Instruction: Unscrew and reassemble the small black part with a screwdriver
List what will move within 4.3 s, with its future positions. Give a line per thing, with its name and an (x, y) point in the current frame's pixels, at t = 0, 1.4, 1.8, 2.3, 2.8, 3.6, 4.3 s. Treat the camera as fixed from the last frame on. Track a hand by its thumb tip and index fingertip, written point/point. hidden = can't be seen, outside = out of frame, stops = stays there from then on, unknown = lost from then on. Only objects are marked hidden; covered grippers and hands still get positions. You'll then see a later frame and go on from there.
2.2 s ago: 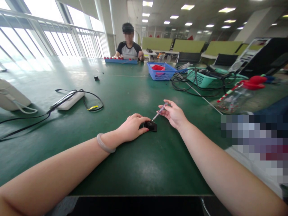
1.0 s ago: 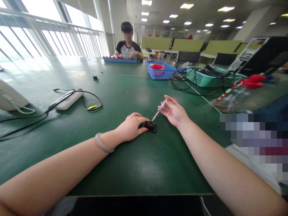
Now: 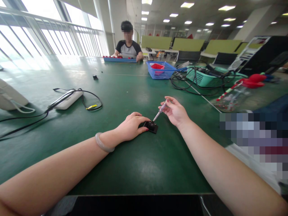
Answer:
clear-handled screwdriver: (160, 111) (162, 111) (160, 110) (158, 110) (155, 112) (156, 110) (153, 114)
left hand: (148, 128)/(151, 122) (147, 127)/(148, 121) (146, 126)/(147, 118) stops
right hand: (165, 100)/(166, 98) (169, 97)/(170, 96) (164, 100)/(166, 96) (163, 101)/(160, 96) (152, 109)/(154, 102) (160, 106)/(160, 98) (159, 113)/(153, 104)

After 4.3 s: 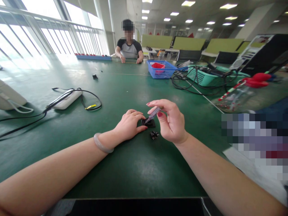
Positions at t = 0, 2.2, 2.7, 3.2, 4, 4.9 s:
clear-handled screwdriver: (153, 115) (167, 110) (167, 111) (167, 111) (168, 113) (160, 116)
black plastic housing: (150, 123) (149, 123) (149, 123) (149, 123) (150, 127) (79, 117)
right hand: (159, 113)/(153, 104) (175, 99)/(175, 94) (174, 99)/(174, 95) (173, 99)/(173, 95) (172, 100)/(171, 96) (161, 102)/(159, 99)

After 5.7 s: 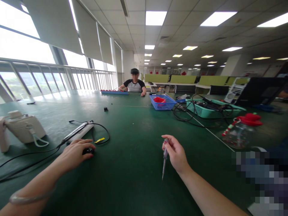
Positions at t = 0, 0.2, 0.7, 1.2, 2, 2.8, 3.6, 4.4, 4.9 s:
black plastic housing: (88, 150) (89, 148) (84, 150) (84, 150) (84, 150) (84, 150) (82, 151) (85, 150) (86, 150)
black rectangular frame: (145, 163) (145, 163) (145, 163) (145, 163) hidden (73, 153) (80, 149) (82, 149) (83, 148)
left hand: (92, 154)/(95, 148) (94, 149)/(96, 145) (86, 137)/(86, 136) (82, 141)/(85, 141) (90, 150)/(88, 141) (75, 155)/(70, 149) (79, 151)/(83, 145) (83, 148)/(89, 142) (83, 151)/(88, 142)

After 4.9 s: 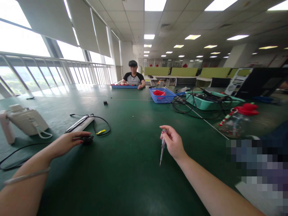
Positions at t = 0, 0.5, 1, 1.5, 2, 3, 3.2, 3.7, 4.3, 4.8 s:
clear-handled screwdriver: (162, 146) (162, 146) (163, 146) (163, 146) (163, 146) (154, 155) (154, 154) (167, 160) (161, 160) (159, 160)
black plastic housing: (88, 140) (87, 140) (87, 140) (88, 141) (86, 140) (149, 143) stops
left hand: (85, 141)/(90, 134) (86, 142)/(91, 133) (84, 142)/(90, 134) (86, 142)/(90, 136) (87, 143)/(89, 137) (150, 148)/(153, 140) (150, 148)/(152, 137) (151, 150)/(152, 140) stops
right hand: (162, 132)/(160, 128) (162, 132)/(160, 128) (162, 132)/(160, 128) (162, 132)/(160, 128) (163, 132)/(160, 128) (149, 153)/(150, 153) (149, 153)/(151, 156) (160, 156)/(160, 158) (154, 162)/(158, 162) (152, 162)/(155, 161)

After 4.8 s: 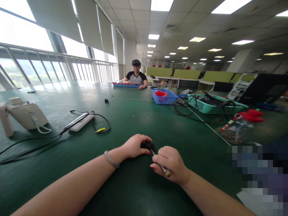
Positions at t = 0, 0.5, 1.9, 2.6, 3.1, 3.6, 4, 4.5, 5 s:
clear-handled screwdriver: (160, 163) (155, 172) (157, 171) (157, 170) (156, 169) (157, 168) (160, 163) (160, 161) (170, 142)
right hand: (152, 165)/(156, 164) (147, 171)/(155, 172) (148, 170)/(155, 171) (148, 170)/(155, 171) (148, 168)/(154, 170) (149, 165)/(155, 168) (152, 159)/(156, 164) (153, 157)/(157, 161) (163, 137)/(164, 145)

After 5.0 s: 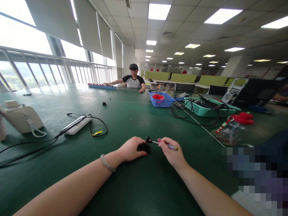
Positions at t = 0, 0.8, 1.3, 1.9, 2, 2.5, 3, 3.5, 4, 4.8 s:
clear-handled screwdriver: (166, 145) (164, 147) (163, 146) (161, 144) (161, 143) (161, 146) (158, 144) (155, 149) (150, 155) (150, 156)
right hand: (159, 140)/(160, 148) (162, 139)/(159, 150) (160, 138)/(157, 148) (156, 142)/(155, 145) (156, 142)/(155, 144) (159, 144)/(159, 148) (157, 145)/(159, 131) (158, 151)/(152, 142) (151, 158)/(145, 154) (149, 158)/(144, 156)

